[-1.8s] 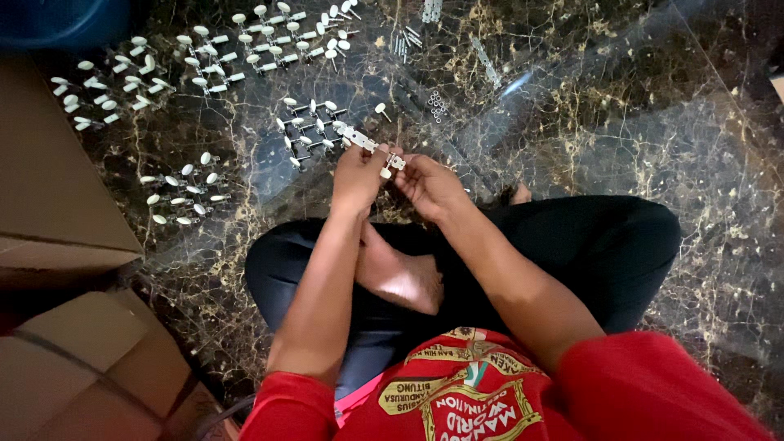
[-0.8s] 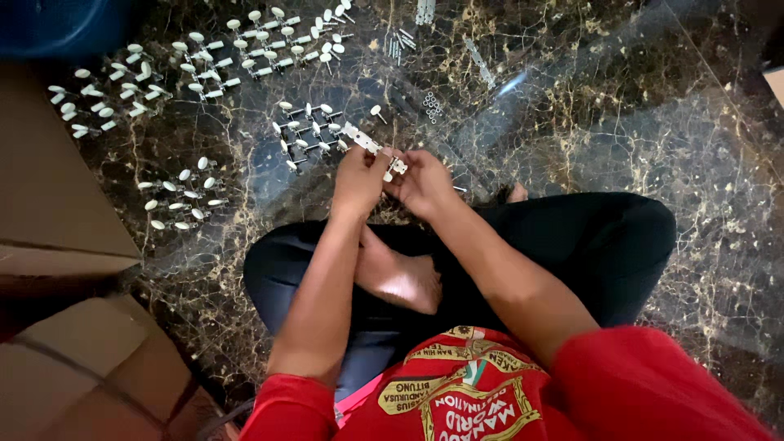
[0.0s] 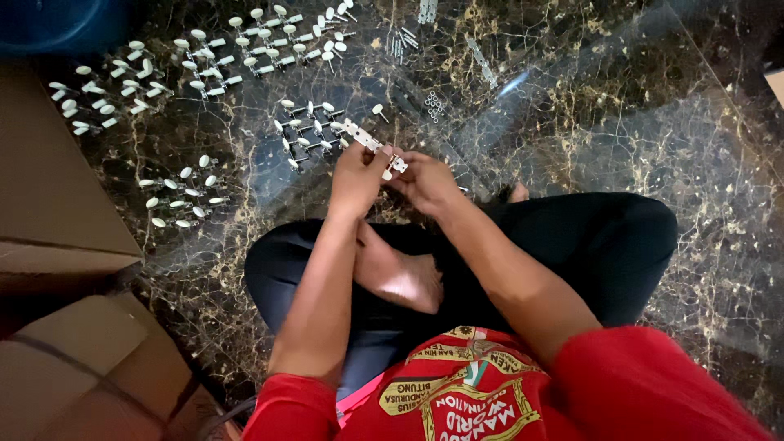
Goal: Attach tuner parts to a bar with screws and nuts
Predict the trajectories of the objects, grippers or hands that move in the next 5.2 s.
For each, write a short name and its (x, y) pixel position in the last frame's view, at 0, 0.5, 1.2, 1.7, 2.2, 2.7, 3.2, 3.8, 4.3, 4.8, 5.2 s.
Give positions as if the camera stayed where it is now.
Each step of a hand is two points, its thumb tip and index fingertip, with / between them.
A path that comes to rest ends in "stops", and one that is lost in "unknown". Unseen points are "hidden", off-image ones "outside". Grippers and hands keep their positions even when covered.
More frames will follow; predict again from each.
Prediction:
metal tuner bar with white knob: (376, 146) (375, 147) (380, 149) (381, 148) (382, 148) (382, 149) (384, 149) (384, 149) (384, 149) (372, 147) (347, 136)
left hand: (385, 148)/(384, 157) (386, 147)/(385, 157) (392, 149)/(392, 160) (392, 152)/(389, 161) (395, 152)/(390, 160) (394, 154)/(388, 164) (398, 155)/(393, 148) (398, 151)/(400, 162) (400, 149)/(404, 162) (381, 142)/(387, 151) (357, 132)/(364, 143)
right hand: (401, 165)/(395, 156) (431, 173)/(416, 154) (434, 161)/(431, 159) (423, 162)/(422, 157) (412, 168)/(412, 161) (409, 167)/(410, 161) (408, 163)/(411, 155) (413, 163)/(417, 156) (425, 162)/(422, 154) (481, 124)/(476, 119) (422, 130)/(416, 131)

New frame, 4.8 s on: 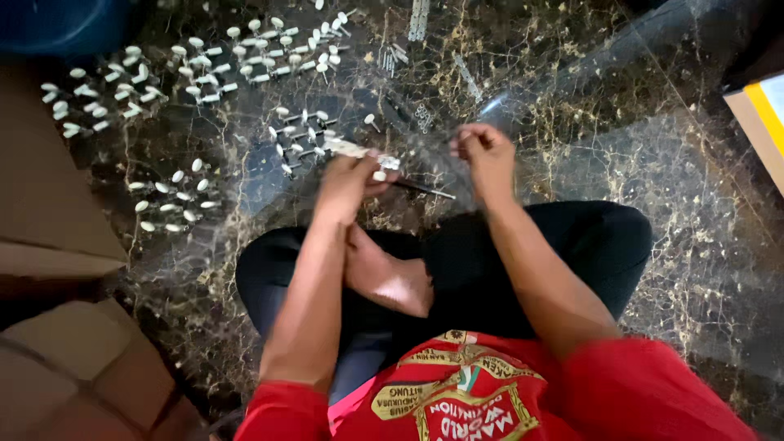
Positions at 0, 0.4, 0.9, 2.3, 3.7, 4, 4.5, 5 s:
metal tuner bar with white knob: (364, 154) (339, 145) (349, 150) (358, 153) (363, 155) stops
left hand: (373, 150)/(378, 159) (349, 141)/(356, 152) (361, 148)/(365, 158) (374, 155)/(377, 167) (381, 154)/(385, 164) stops
right hand: (466, 136)/(461, 131) (411, 142)/(404, 142) (396, 150)/(395, 145) (390, 170)/(388, 163) (395, 167)/(394, 164) (393, 173)/(395, 168) (417, 153)/(411, 151) (393, 172)/(396, 165)

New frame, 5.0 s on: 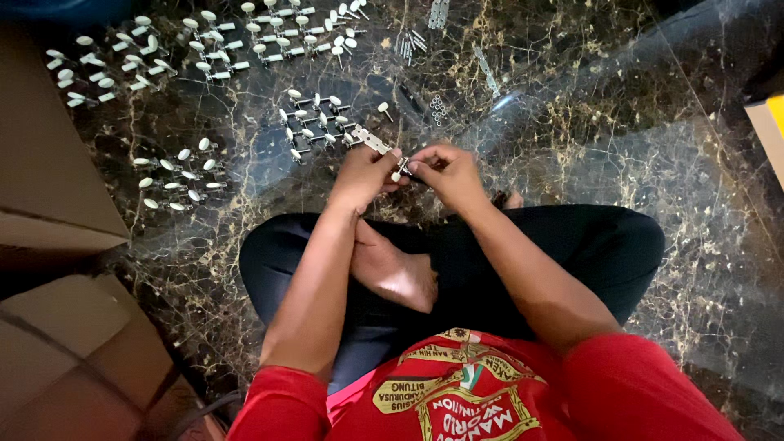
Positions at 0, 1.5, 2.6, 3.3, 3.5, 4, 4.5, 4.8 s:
metal tuner bar with white knob: (383, 149) (385, 149) (383, 150) (381, 151) (383, 156) (391, 164) (399, 171) (401, 174)
black-handled screwdriver: (418, 180) (465, 148) (453, 165) (441, 172) (424, 174) (419, 193) (428, 206) (427, 214)
left hand: (400, 149)/(401, 158) (394, 147)/(395, 157) (396, 150)/(397, 158) (397, 153)/(397, 162) (395, 156)/(395, 165) (409, 169)/(405, 177) (409, 180)/(403, 188) (411, 185)/(404, 193)
right hand: (410, 166)/(413, 159) (456, 157)/(467, 150) (449, 169)/(466, 154) (431, 177)/(447, 147) (423, 180)/(421, 155) (421, 188)/(441, 179) (438, 210)/(438, 194) (429, 222)/(445, 204)

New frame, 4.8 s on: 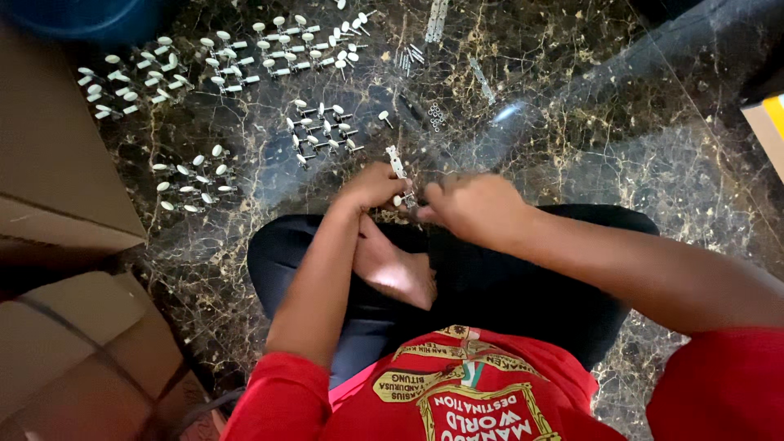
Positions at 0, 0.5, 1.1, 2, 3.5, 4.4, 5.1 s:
metal tuner bar with white knob: (401, 174) (402, 175) (402, 177) (400, 177) (368, 145) (369, 125) (361, 120)
black-handled screwdriver: (421, 205) (419, 200) (424, 204) (425, 199) (435, 195) (406, 206) (406, 206)
left hand: (410, 183)/(404, 193) (409, 185)/(408, 191) (407, 187)/(403, 197) (408, 185)/(403, 194) (376, 155)/(375, 166) (367, 130)/(380, 127) (363, 128)/(376, 122)
right hand: (424, 213)/(439, 196) (434, 209)/(430, 190) (435, 213)/(449, 196) (426, 218)/(444, 192) (449, 207)/(441, 191) (413, 123)/(414, 127) (390, 119)/(389, 112)

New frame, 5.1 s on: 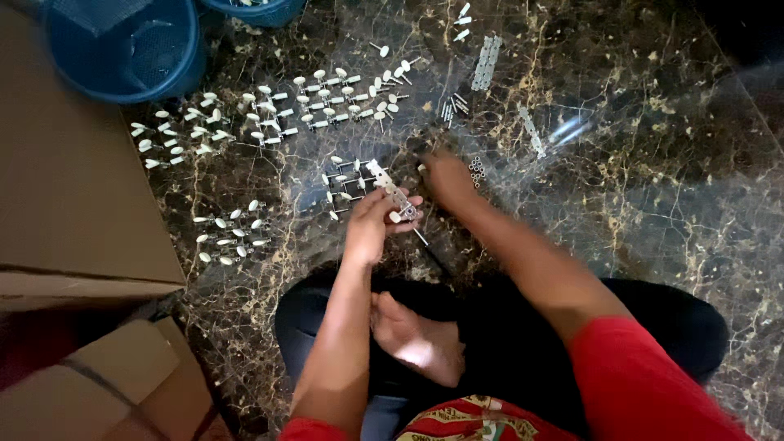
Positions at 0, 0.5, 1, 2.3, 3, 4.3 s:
metal tuner bar with white knob: (392, 190) (414, 200) (419, 209) (453, 217) (458, 220) (456, 223)
tuner key with white oval knob: (421, 168) (453, 207) (450, 210) (444, 238) (457, 244) (458, 239)
left hand: (393, 199)/(408, 191) (416, 209)/(427, 202) (424, 220)/(422, 218) (448, 240)/(449, 228) (458, 250)/(456, 245) (454, 243)/(443, 246)
right hand: (425, 173)/(425, 165) (460, 210)/(452, 200) (467, 209)/(454, 218) (469, 245)/(459, 205) (461, 233)/(452, 218) (468, 232)/(456, 234)

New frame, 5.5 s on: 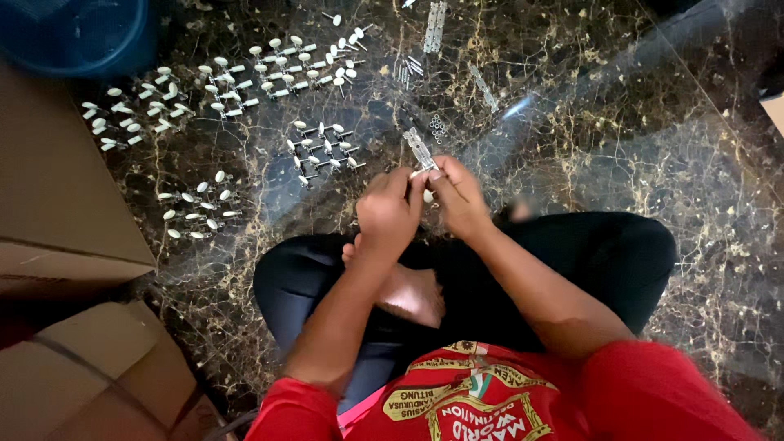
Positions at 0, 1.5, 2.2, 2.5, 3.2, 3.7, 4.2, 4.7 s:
metal tuner bar with white knob: (424, 157) (395, 180) (391, 185) (393, 187) (399, 190) (407, 194) (396, 186) (412, 193)
black-handled screwdriver: (417, 223) (417, 223) (435, 168) (453, 160) (493, 172) (458, 141) (420, 153) (455, 126)
tuner key with white oval knob: (418, 173) (390, 182) (388, 186) (391, 188) (394, 190) (405, 195) stops
left hand: (421, 175)/(413, 178) (383, 160)/(397, 159) (387, 163)/(401, 168) (390, 166)/(403, 168) (394, 167)/(405, 173) (398, 178)/(403, 184) (397, 179)/(411, 186) (399, 167)/(410, 178)
right hand: (436, 171)/(423, 172) (423, 166)/(402, 170) (430, 184)/(433, 180) (435, 139)/(438, 156) (468, 155)/(464, 169) (428, 131)/(434, 157) (396, 143)/(398, 174) (435, 119)/(440, 144)

